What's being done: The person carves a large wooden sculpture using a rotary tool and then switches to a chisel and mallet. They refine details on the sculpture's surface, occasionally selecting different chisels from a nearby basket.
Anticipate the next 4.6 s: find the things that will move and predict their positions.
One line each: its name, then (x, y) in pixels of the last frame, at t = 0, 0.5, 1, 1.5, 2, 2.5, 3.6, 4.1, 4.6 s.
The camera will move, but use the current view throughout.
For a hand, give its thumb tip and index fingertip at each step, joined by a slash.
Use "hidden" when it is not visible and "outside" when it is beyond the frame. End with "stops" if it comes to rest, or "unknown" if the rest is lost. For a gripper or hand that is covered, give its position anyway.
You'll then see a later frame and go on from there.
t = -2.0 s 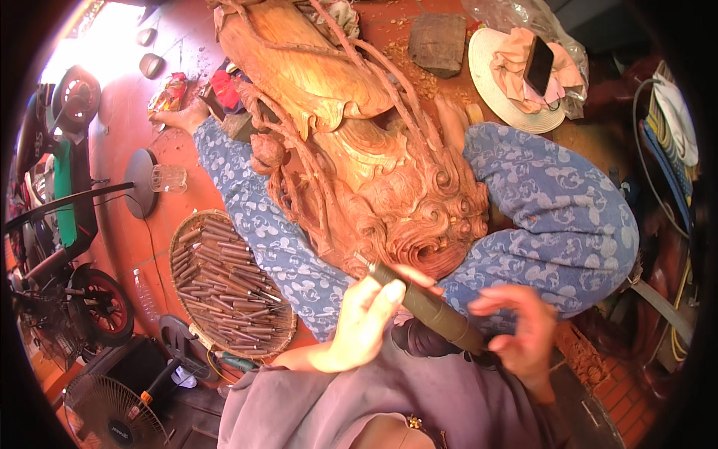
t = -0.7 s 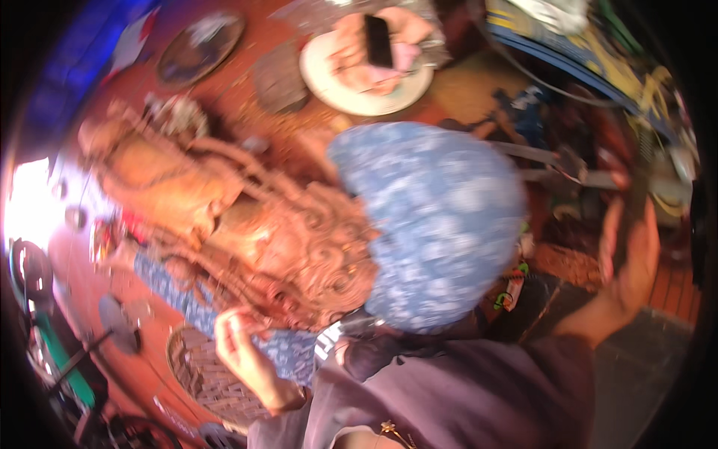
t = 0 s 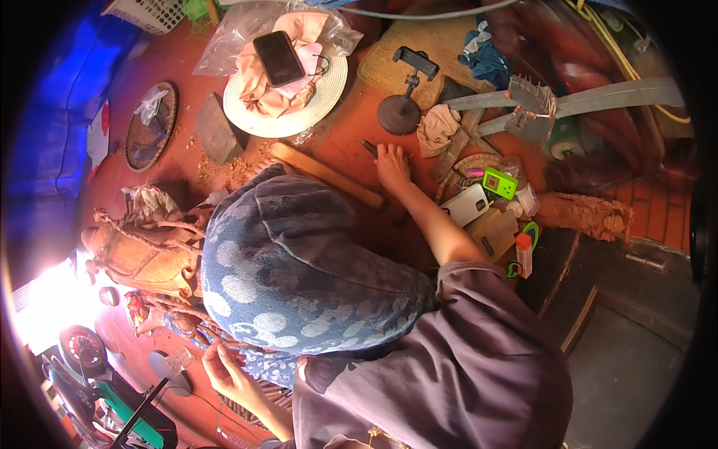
long wooden mallet stick: (328, 175) (328, 175) (328, 175) (328, 175) (310, 126) (269, 12) (368, 200) (367, 203) (358, 213)
wood-handled chisel: hidden hidden hidden hidden hidden hidden (219, 396) (260, 314) (247, 324)
left hand: (217, 349)/(220, 344) (229, 361)/(229, 358) (248, 353)/(232, 358) (247, 352)/(230, 360) (250, 348)/(231, 353) (324, 376)/(319, 371) (222, 391)/(219, 393) (283, 351)/(275, 337) (259, 355)/(257, 351)
right hand: (376, 161)/(381, 152) (333, 152)/(336, 150) (271, 181)/(279, 177) (289, 187)/(270, 179) (306, 164)/(293, 150) (262, 82)/(262, 67) (257, 242)/(225, 219) (269, 228)/(235, 224) (262, 230)/(232, 226)

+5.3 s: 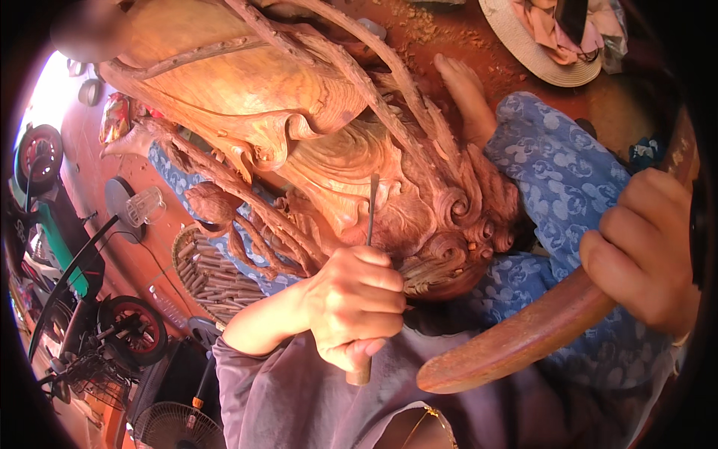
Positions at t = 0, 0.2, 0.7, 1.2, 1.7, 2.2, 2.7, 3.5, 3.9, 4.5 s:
long wooden mallet stick: (600, 290) (570, 365) (549, 355) (558, 346) (551, 340) (550, 336) (578, 300) (570, 231) (575, 224) (577, 226)
wood-handled chisel: (366, 275) (366, 273) (376, 271) (370, 271) (373, 273) (382, 269) (355, 338) (255, 240) stops
left hand: (381, 343)/(369, 323) (377, 336)/(368, 315) (391, 321)/(370, 301) (398, 332)/(384, 310) (396, 324)/(374, 301) (404, 309)/(378, 291) (399, 358)/(356, 319) (258, 225)/(255, 237) stops
right hand: (601, 287)/(607, 275) (579, 357)/(579, 360) (564, 356)/(556, 364) (576, 327)/(578, 328) (561, 337)/(554, 344) (566, 320)/(564, 335) (571, 331)/(574, 333) (580, 263)/(567, 262) (589, 261)/(574, 257) (589, 265)/(575, 262)

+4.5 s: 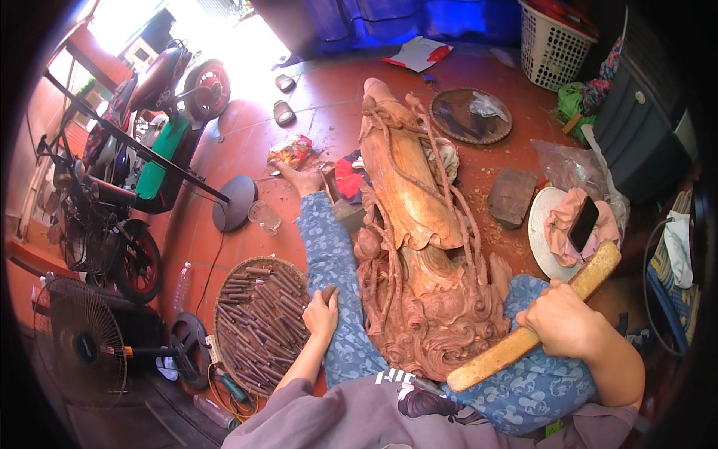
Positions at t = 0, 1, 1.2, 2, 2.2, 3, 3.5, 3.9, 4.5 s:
long wooden mallet stick: (538, 323) (550, 342) (562, 331) (555, 329) (552, 331) (548, 328) (540, 323) (548, 323) (555, 320)
wood-handled chisel: (325, 300) (460, 338) (457, 321) (439, 326) (434, 325) (437, 313) (440, 313) (447, 314) (450, 313)
left hand: (337, 291)/(324, 300) (479, 364)/(486, 349) (486, 366)/(480, 354) (447, 368)/(439, 353) (437, 363)/(432, 351) (443, 341)/(431, 333) (449, 338)/(439, 332) (453, 337)/(444, 329) (462, 340)/(453, 333)
right hand: (543, 332)/(534, 330) (548, 340)/(551, 338) (555, 331)/(555, 324) (551, 330)/(549, 319) (550, 336)/(542, 318) (542, 336)/(536, 317) (539, 324)/(537, 311) (545, 323)/(543, 306) (553, 310)/(552, 297)

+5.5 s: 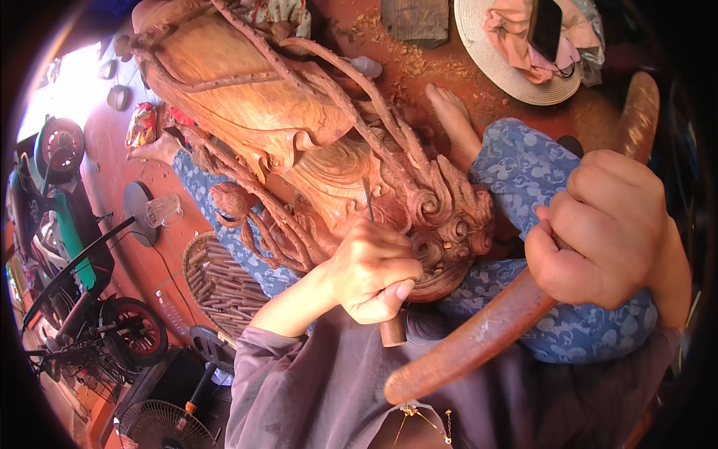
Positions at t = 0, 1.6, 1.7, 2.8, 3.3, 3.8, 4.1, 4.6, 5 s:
long wooden mallet stick: (555, 272) (535, 195) (535, 194) (537, 189) (540, 190) stops
wood-handled chisel: (379, 258) (258, 255) (259, 254) hidden (255, 251) stops
left hand: (407, 289)/(391, 281) (258, 239)/(256, 252) (259, 241)/(256, 252) unknown
right hand: (556, 227)/(556, 230) (530, 209)/(528, 212) (530, 210)/(527, 211) (534, 204)/(526, 208) (538, 202)/(532, 208) (537, 202)/(533, 208) (537, 204)/(533, 207) (543, 202)/(535, 207) (543, 202)/(539, 205)

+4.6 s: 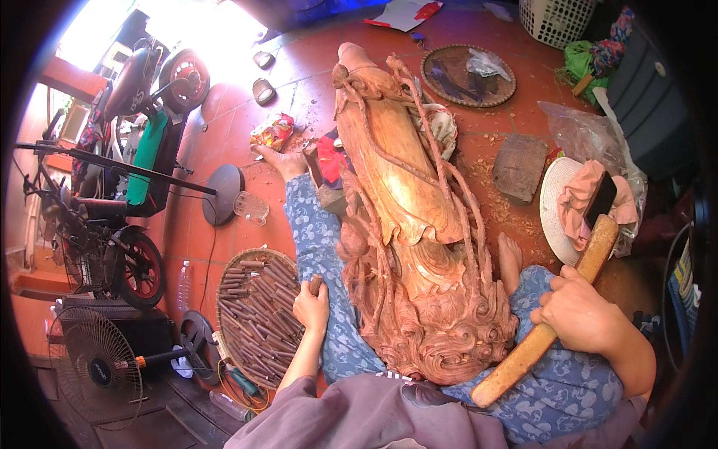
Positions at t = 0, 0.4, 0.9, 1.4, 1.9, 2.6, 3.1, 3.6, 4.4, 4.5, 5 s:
long wooden mallet stick: (554, 315) (555, 315) (569, 323) (568, 342) (566, 330) (563, 321) (569, 292) (571, 285) (573, 276) stops
wood-handled chisel: (314, 292) (314, 292) (311, 284) (425, 341) (445, 334) (252, 304) (291, 363) hidden hidden hidden hidden
left hand: (322, 283)/(313, 289) (322, 283)/(313, 289) (307, 270)/(314, 283) (456, 385)/(443, 363) (462, 380)/(446, 366) (259, 308)/(254, 311) (288, 351)/(283, 356) (285, 322)/(278, 323) (297, 348)/(293, 354) (292, 352)/(287, 356) (277, 347)/(275, 341)
right hand: (553, 321)/(547, 326) (553, 321)/(549, 325) (558, 324)/(555, 329) (567, 337)/(567, 334) (562, 335)/(562, 323) (567, 308)/(561, 298) (579, 286)/(572, 270) (581, 284)/(570, 266) (587, 286)/(574, 265) (589, 284)/(576, 263) (590, 288)/(579, 268)

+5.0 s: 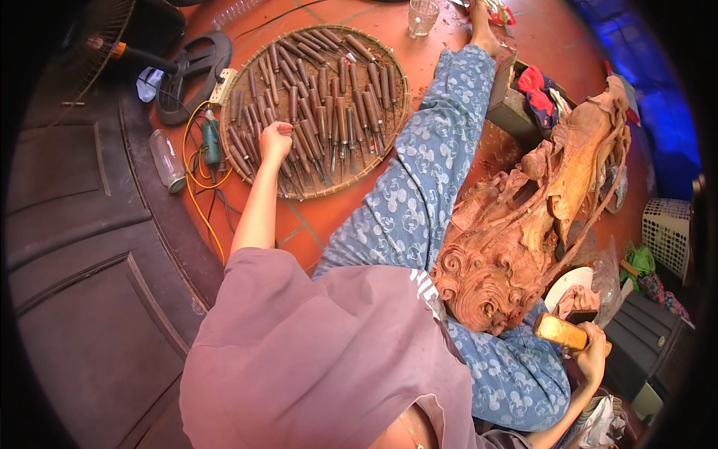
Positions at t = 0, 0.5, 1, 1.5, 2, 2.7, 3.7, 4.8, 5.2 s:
long wooden mallet stick: (572, 336) (571, 337) (569, 341) (569, 339) (568, 340) (558, 351) (565, 360) (563, 357) (566, 352)
dark-handled chisel: hidden hidden hidden hidden (295, 85) (427, 90) (532, 287) (534, 279) (535, 278)
left hand: (286, 136)/(289, 128) (312, 114)/(320, 107) (391, 95)/(391, 94) (309, 97)/(306, 97) (300, 75)/(281, 77) (448, 59)/(459, 74) (529, 341)/(524, 321) (536, 307)/(522, 295) (535, 305)/(522, 293)
right hand: (569, 350)/(577, 334) (569, 352)/(576, 335) (565, 362)/(573, 341) (563, 363)/(572, 337) (562, 365)/(572, 340) (560, 361)/(567, 348) (562, 353)/(573, 344) stops

